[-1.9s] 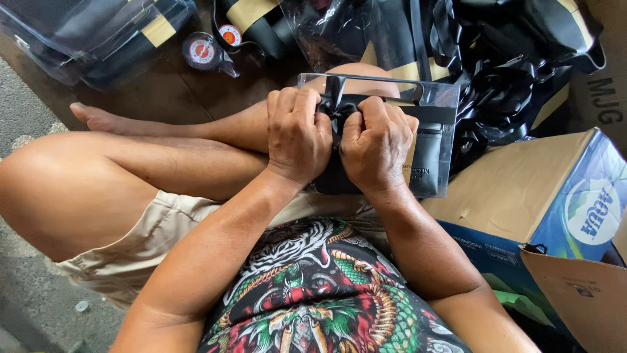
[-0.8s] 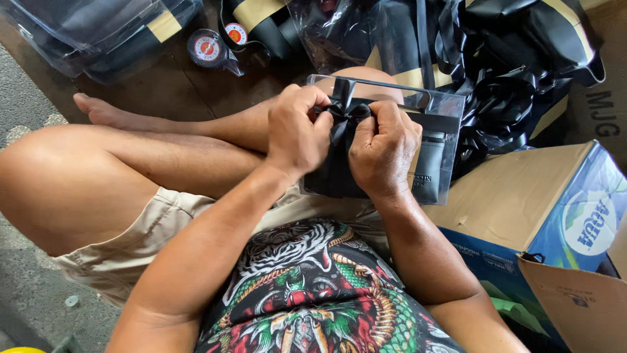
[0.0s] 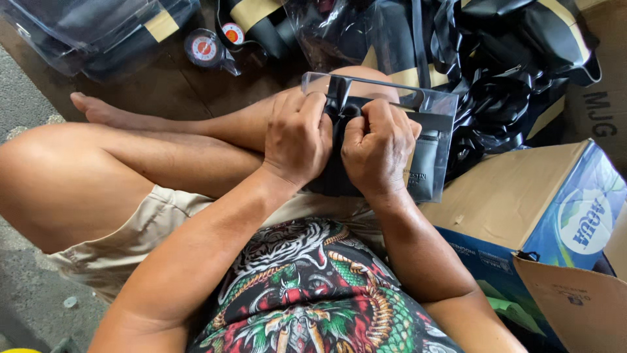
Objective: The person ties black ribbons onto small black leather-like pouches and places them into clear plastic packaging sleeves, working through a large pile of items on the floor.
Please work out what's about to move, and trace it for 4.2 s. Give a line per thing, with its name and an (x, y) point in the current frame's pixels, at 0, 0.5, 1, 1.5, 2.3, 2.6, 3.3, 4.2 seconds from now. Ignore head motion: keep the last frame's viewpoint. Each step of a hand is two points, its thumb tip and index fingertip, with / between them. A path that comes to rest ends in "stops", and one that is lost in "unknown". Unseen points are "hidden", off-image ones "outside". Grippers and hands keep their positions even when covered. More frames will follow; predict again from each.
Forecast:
left hand: (320, 112)/(321, 105) (322, 118)/(319, 103) (318, 114)/(314, 106) (323, 113)/(320, 110) (316, 112)/(309, 110) (327, 125)/(316, 100) (330, 137)/(315, 138) (319, 135)/(309, 136)
right hand: (364, 117)/(362, 119) (366, 120)/(367, 128) (369, 121)/(368, 128) (365, 119)/(365, 125) (369, 122)/(368, 132) (363, 124)/(364, 124) (363, 155)/(359, 149) (356, 152)/(350, 147)

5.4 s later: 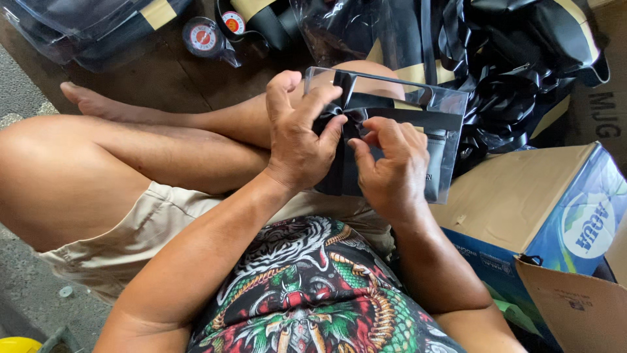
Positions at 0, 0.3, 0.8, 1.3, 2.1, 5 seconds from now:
black pouch in clear sleeve with gold band: (383, 134) (385, 133) (386, 129) (384, 130) (400, 134) hidden
left hand: (342, 115)/(334, 92) (339, 115)/(339, 108) (333, 120)/(323, 93) (320, 125)/(306, 107) (318, 130)/(310, 138) unknown
right hand: (355, 139)/(365, 127) (365, 137)/(366, 132) (380, 134)/(380, 122) (391, 135)/(387, 126) (389, 149)/(390, 132) (353, 93)/(388, 63)

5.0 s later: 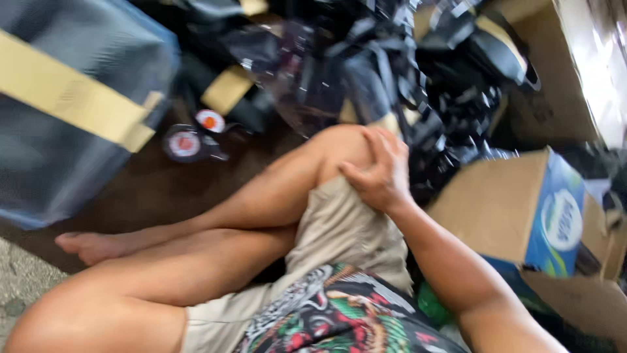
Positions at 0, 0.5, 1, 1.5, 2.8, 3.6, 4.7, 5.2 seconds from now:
long black satin ribbon: hidden hidden hidden (593, 140) (373, 221) (369, 205) (369, 231) (379, 204)
right hand: (338, 166)/(361, 130) (337, 168)/(358, 130) (383, 121)/(398, 106) (601, 126)/(611, 129) (437, 281)/(430, 273) (384, 234)/(380, 235) (425, 231)/(433, 221) (404, 257)/(406, 253)

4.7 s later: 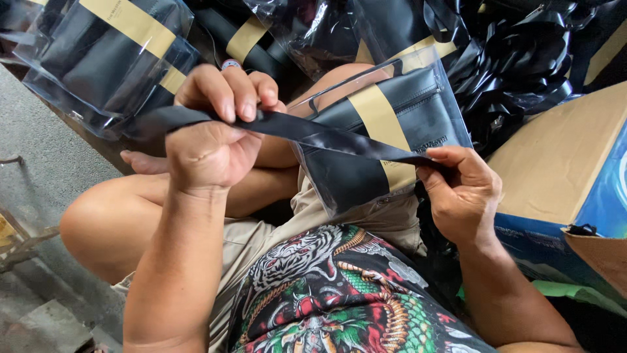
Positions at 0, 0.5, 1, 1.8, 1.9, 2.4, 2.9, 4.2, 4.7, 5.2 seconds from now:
black pouch in clear sleeve with gold band: (380, 129) (380, 129) (384, 130) (376, 134) (379, 132) (376, 130) (380, 130) (380, 183) (371, 147) (377, 137)
long black satin ribbon: (309, 132) (372, 138) (349, 146) (350, 151) (351, 150) (353, 154) (334, 154) (285, 151) (289, 132) (287, 101)
left hand: (249, 124)/(225, 116) (331, 135)/(262, 94) (346, 135)/(294, 83) (325, 113)/(321, 93) (327, 110)/(325, 98) (344, 139)/(329, 118) (320, 128)/(308, 126) (268, 159)/(260, 145) (297, 145)/(288, 137) (321, 132)/(317, 129)
right hand: (420, 168)/(428, 154) (399, 200)/(401, 195) (373, 217)/(383, 205) (386, 207)/(389, 212) (387, 209)/(387, 213) (374, 208)/(379, 217) (363, 214)/(364, 210) (329, 28)/(327, 20) unknown

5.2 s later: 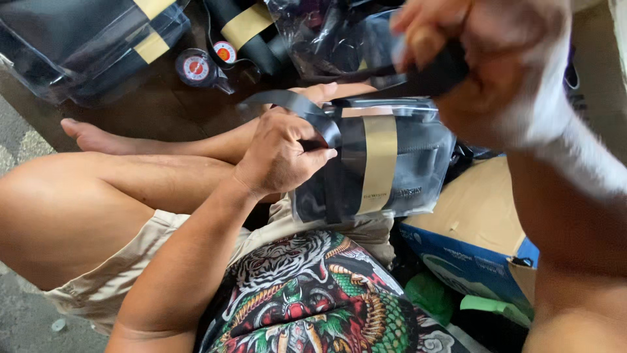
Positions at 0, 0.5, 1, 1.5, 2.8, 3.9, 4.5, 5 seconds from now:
black pouch in clear sleeve with gold band: (372, 162) (364, 172) (361, 179) (361, 183) (369, 170) (367, 160) (369, 163) (372, 164)
long black satin ribbon: (328, 123) (333, 128) (319, 142) (337, 143) (331, 147) (308, 144) (314, 150) (312, 155)
left hand: (334, 152)/(331, 148) (328, 153)/(302, 156) (324, 163)/(306, 166) (326, 168)/(303, 174) (330, 164)/(320, 172) (315, 157)/(306, 163) (319, 158)/(311, 162) (315, 159)/(306, 159)
right hand: (422, 38)/(416, 54) (505, 99)/(500, 106) (494, 199)/(487, 190) (572, 261)/(589, 268) (355, 176)/(346, 163) (344, 171)/(334, 166) (332, 181)/(326, 185) (325, 196)/(315, 186)

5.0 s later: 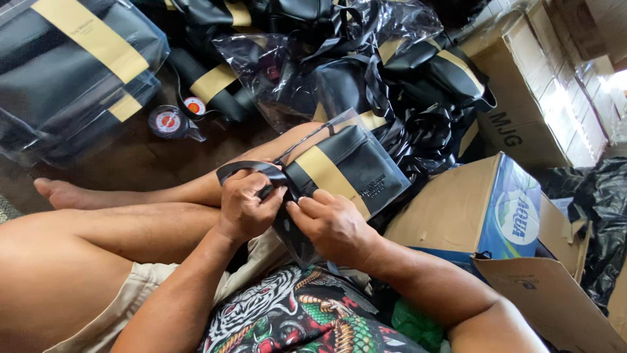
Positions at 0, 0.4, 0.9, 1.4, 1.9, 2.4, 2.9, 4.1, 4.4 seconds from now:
black pouch in clear sleeve with gold band: (338, 181) (338, 179) (340, 179) (334, 178) (333, 182) (322, 192) (330, 185) (326, 180) (324, 180)
long black satin ribbon: (284, 180) (280, 155) (282, 149) (269, 179) (277, 176) (268, 178) (256, 190) (274, 181) (272, 183)
left hand: (287, 185)/(279, 185) (289, 161)/(277, 172) (289, 159)/(294, 167) (287, 190)/(267, 175) (284, 184)/(266, 192) (294, 193)/(274, 201) (287, 193)/(279, 200) (287, 192)/(282, 189) (287, 195)/(280, 192)
right hand: (300, 215)/(291, 208) (292, 216)/(293, 211) (297, 218)/(292, 212) (296, 218)/(291, 211) (301, 177)/(286, 180) (295, 141)/(273, 148) (229, 160)/(213, 165) (299, 190)/(291, 186) (306, 189)/(293, 182)

